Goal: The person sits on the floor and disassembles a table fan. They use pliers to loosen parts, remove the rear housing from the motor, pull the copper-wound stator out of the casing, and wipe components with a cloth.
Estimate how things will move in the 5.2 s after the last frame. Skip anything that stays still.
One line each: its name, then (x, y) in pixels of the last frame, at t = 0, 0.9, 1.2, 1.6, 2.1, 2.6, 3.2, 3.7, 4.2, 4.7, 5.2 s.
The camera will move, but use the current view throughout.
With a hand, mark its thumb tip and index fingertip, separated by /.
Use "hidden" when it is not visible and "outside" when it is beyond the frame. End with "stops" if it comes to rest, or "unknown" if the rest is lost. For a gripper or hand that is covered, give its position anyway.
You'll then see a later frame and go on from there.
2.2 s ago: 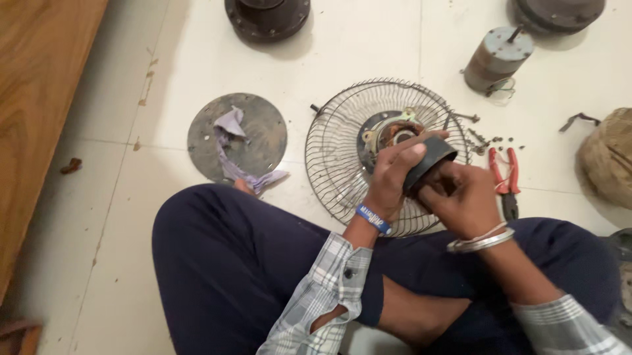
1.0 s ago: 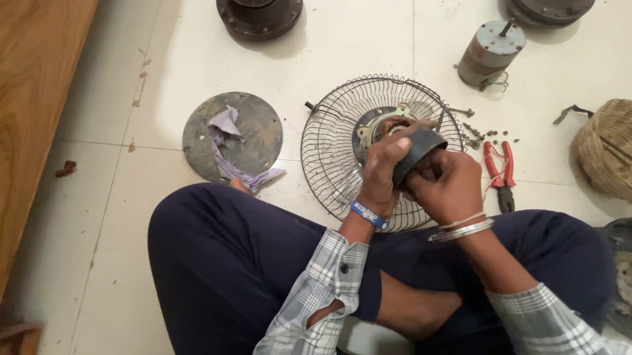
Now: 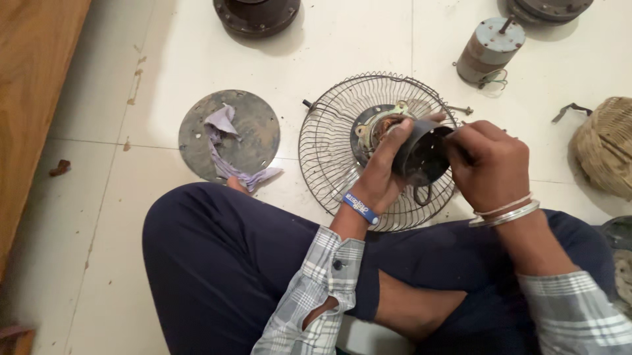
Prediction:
black cup-shaped motor housing: (425, 153) (415, 151) (418, 152) (413, 152) (416, 155) (415, 152) (401, 152) (402, 151) (407, 158) (413, 157) (415, 156)
left hand: (405, 120)/(441, 117) (401, 131)/(427, 118) (406, 132)/(431, 122) (399, 138)/(424, 122) (404, 137)/(428, 121) (403, 139)/(422, 121) (372, 124)/(407, 116) (379, 127)/(410, 123) (388, 126)/(417, 123) (387, 126)/(413, 120) (391, 125)/(419, 123)
right hand: (448, 146)/(452, 142) (412, 174)/(419, 173) (431, 161)/(437, 159) (405, 176)/(414, 182) (421, 165)/(430, 160) (400, 177)/(405, 179) (416, 151)/(420, 143) (407, 169)/(391, 154) (419, 162)/(410, 145) (436, 179)/(417, 162) (430, 194)/(406, 178)

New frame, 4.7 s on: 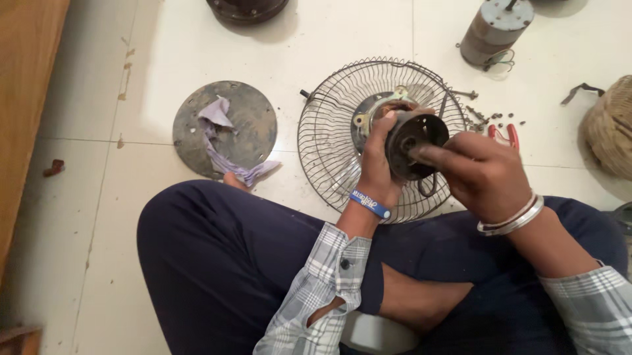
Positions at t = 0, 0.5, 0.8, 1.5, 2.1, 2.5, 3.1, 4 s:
black cup-shaped motor housing: (416, 145) (418, 144) (405, 146) (409, 149) (414, 148) (417, 149) (423, 140) (438, 140)
left hand: (388, 113)/(415, 107) (393, 112)/(421, 110) (387, 112)/(414, 109) (394, 112)/(420, 114) (399, 117)/(437, 123) (398, 115)/(431, 114) (401, 117)/(436, 114) (463, 173)/(440, 112)
right hand: (440, 168)/(420, 151) (434, 183)/(408, 167) (422, 151)/(410, 131) (425, 150)/(412, 130) (443, 178)/(419, 165) (439, 165)/(425, 142) (430, 159)/(422, 154) (463, 144)/(458, 114)

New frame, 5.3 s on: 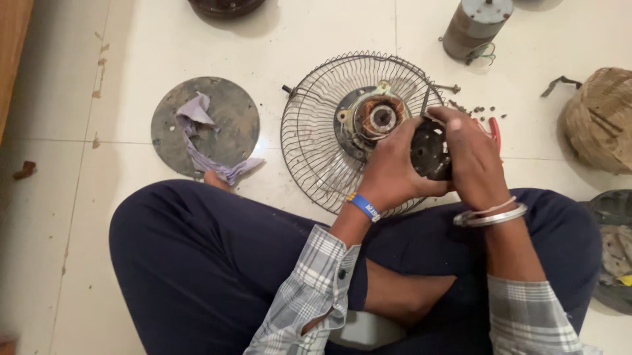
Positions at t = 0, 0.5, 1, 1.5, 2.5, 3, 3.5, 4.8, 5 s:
black cup-shaped motor housing: (433, 148) (415, 131) (440, 147) (432, 145) (426, 153) (413, 129) (400, 105) (422, 132) (429, 136)
brown sandpaper piece: hidden hidden (454, 121) hidden hidden (450, 118) (455, 143) hidden hidden
left hand: (450, 183)/(428, 125) (441, 159)/(416, 108) (449, 186)/(441, 124) (443, 174)/(442, 118) (416, 122)/(438, 134) (387, 109)/(413, 102) (412, 115)/(379, 76) (451, 164)/(401, 78) (451, 165)/(404, 75)
right hand: (454, 121)/(435, 111) (438, 157)/(439, 118) (484, 121)/(446, 114) (458, 134)/(448, 114) (457, 127)/(438, 109) (467, 126)/(447, 104) (487, 144)/(467, 128) (439, 141)/(426, 114) (441, 152)/(431, 127)

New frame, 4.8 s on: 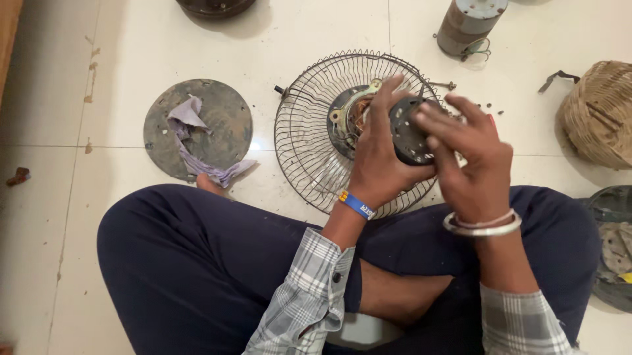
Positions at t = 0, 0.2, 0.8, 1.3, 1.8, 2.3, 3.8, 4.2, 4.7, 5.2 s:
black cup-shaped motor housing: (417, 130) (424, 134) (419, 128) (380, 96) (373, 94) (403, 102) (414, 96) (334, 83) (280, 30) (257, 44)
brown sandpaper piece: hidden hidden hidden (486, 142) (470, 147) (463, 153) (448, 162) (442, 162) (430, 160) (428, 161)
left hand: (447, 162)/(395, 76) (447, 163)/(397, 73) (451, 161)/(378, 66) (346, 93)/(381, 87) (352, 91)/(373, 77) (344, 87)/(406, 82) (419, 151)/(392, 45) (351, 104)/(275, 74) (270, 7)/(253, 18) (274, 64)/(221, 1)
right hand: (434, 139)/(421, 112) (437, 151)/(426, 125) (450, 157)/(435, 139) (510, 133)/(498, 124) (489, 138)/(480, 128) (472, 148)/(465, 138) (461, 161)/(452, 152) (452, 158)/(445, 149) (438, 157)/(432, 148) (438, 158)/(429, 148)

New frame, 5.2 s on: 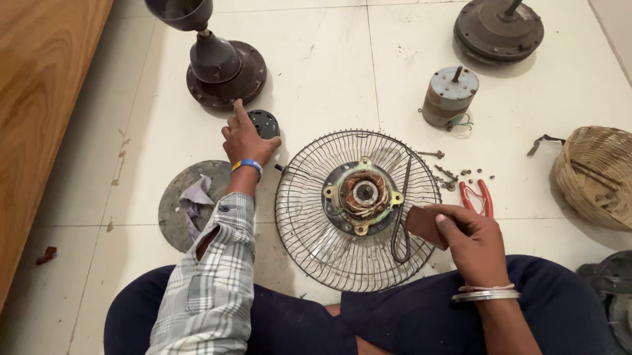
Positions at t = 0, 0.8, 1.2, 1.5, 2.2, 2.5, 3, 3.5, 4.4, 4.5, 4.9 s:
brown sandpaper piece: (427, 226) (462, 198) (488, 163) (475, 174) (470, 169) (445, 155) (385, 110) (370, 117) stops
left hand: (279, 138)/(234, 92) (271, 104)/(228, 72) (308, 143)/(292, 114) (328, 204)/(318, 172) (366, 202)/(370, 170) (368, 200)/(370, 186) (369, 200)/(371, 183) (367, 188)/(365, 180) (357, 182)/(356, 177) (356, 182)/(356, 177) (345, 173)/(341, 169)
right hand: (439, 220)/(429, 209) (478, 193)/(476, 177) (497, 152)/(499, 137) (486, 164)/(488, 148) (481, 163)/(482, 148) (459, 149)/(460, 134) (408, 111)/(406, 96) (421, 191)/(421, 177) (406, 196)/(406, 178) (411, 195)/(417, 173) (413, 194)/(425, 167)

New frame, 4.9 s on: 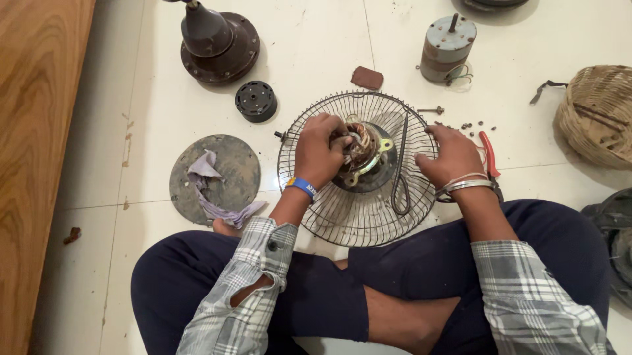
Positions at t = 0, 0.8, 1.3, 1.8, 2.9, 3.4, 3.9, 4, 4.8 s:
copper-wound stator with metal bracket: (358, 149) (352, 149) (354, 152) (366, 162) (377, 167) (380, 166) (396, 160) (398, 158) (425, 151)
left hand: (346, 139)/(341, 135) (327, 138)/(329, 125) (339, 146)/(335, 139) (353, 156)/(350, 150) (353, 163)/(359, 155) (353, 151)/(361, 145) (359, 146)/(357, 142) (360, 148)/(360, 143) (369, 160)/(362, 144)
right hand: (416, 155)/(427, 128) (391, 146)/(386, 137) (364, 179)/(371, 129) (378, 189)/(382, 135) (385, 196)/(384, 143) (378, 185)/(395, 145) (400, 175)/(414, 142) (403, 173)/(416, 139) (433, 165)/(444, 128)

